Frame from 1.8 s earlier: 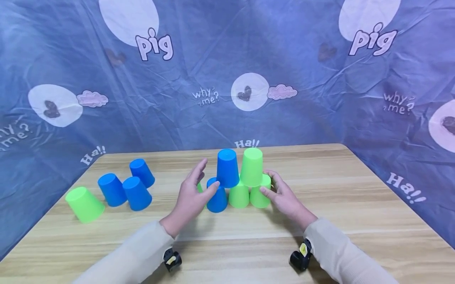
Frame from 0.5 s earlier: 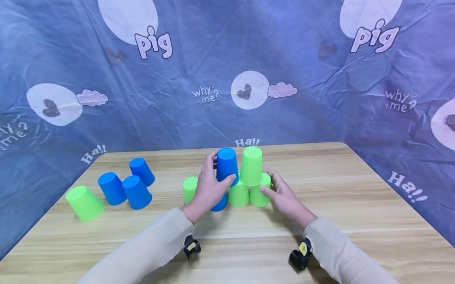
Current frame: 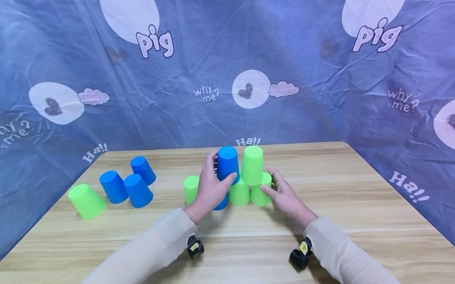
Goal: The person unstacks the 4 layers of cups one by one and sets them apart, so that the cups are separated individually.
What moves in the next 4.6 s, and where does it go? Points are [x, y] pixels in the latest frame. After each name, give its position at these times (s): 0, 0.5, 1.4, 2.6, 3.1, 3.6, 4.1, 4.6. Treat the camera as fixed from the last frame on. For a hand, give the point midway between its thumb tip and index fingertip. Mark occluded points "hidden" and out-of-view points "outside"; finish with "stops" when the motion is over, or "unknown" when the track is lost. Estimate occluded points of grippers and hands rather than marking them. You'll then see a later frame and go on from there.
blue plastic cup: [228, 164] [222, 162] [190, 160] [162, 163] [164, 169] [169, 170] [166, 171] [164, 171]
left hand: [232, 161] [224, 159] [191, 157] [161, 163] [163, 169] [168, 171] [165, 172] [164, 173]

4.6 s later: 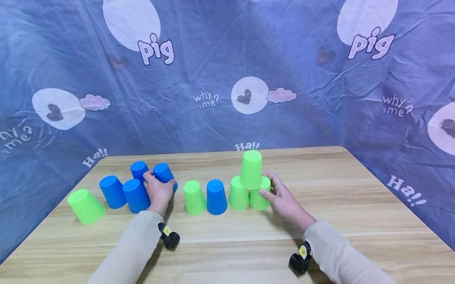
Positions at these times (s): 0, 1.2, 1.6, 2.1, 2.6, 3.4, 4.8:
green plastic cup: [252, 170] [252, 170] [252, 170] [252, 167] [251, 166] [234, 162] [126, 178]
left hand: [163, 177] [219, 156] [249, 162] [257, 161] [257, 164] [241, 160] [127, 176]

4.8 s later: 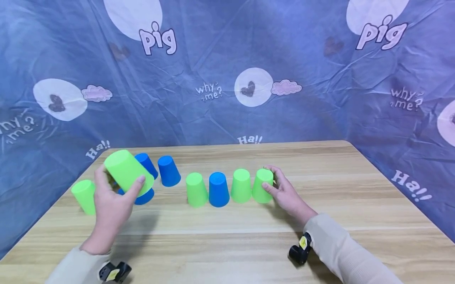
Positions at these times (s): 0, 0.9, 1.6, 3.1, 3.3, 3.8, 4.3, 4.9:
green plastic cup: [129, 172] [111, 196] [118, 208] [115, 212] stops
left hand: [130, 170] [107, 194] [115, 205] [127, 185] [145, 182] [188, 175] [197, 177] [200, 186]

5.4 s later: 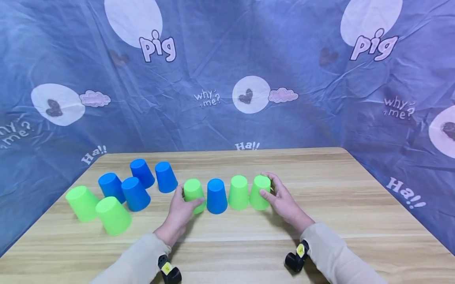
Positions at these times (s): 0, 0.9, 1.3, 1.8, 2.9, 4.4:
green plastic cup: [194, 196] [166, 195] [162, 194] stops
left hand: [198, 194] [166, 193] [160, 192] [168, 169] [220, 188] [216, 191]

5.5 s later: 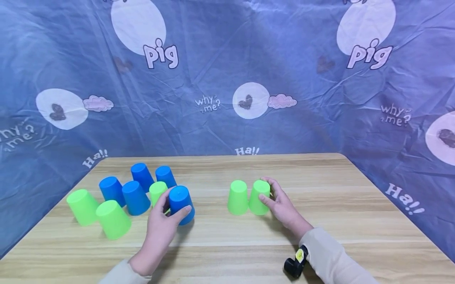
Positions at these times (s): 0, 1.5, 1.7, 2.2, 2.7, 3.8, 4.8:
blue plastic cup: [181, 204] [142, 219] [142, 220] [144, 218] [147, 211] stops
left hand: [184, 197] [139, 212] [139, 213] [138, 209] [164, 194] [241, 196] [244, 194]

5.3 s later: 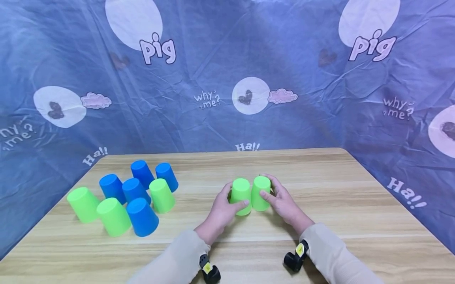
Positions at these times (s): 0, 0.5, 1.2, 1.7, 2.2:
green plastic cup: [240, 196] [233, 204] [201, 209] [166, 212] [119, 210]
left hand: [247, 193] [240, 198] [207, 203] [170, 207] [120, 205]

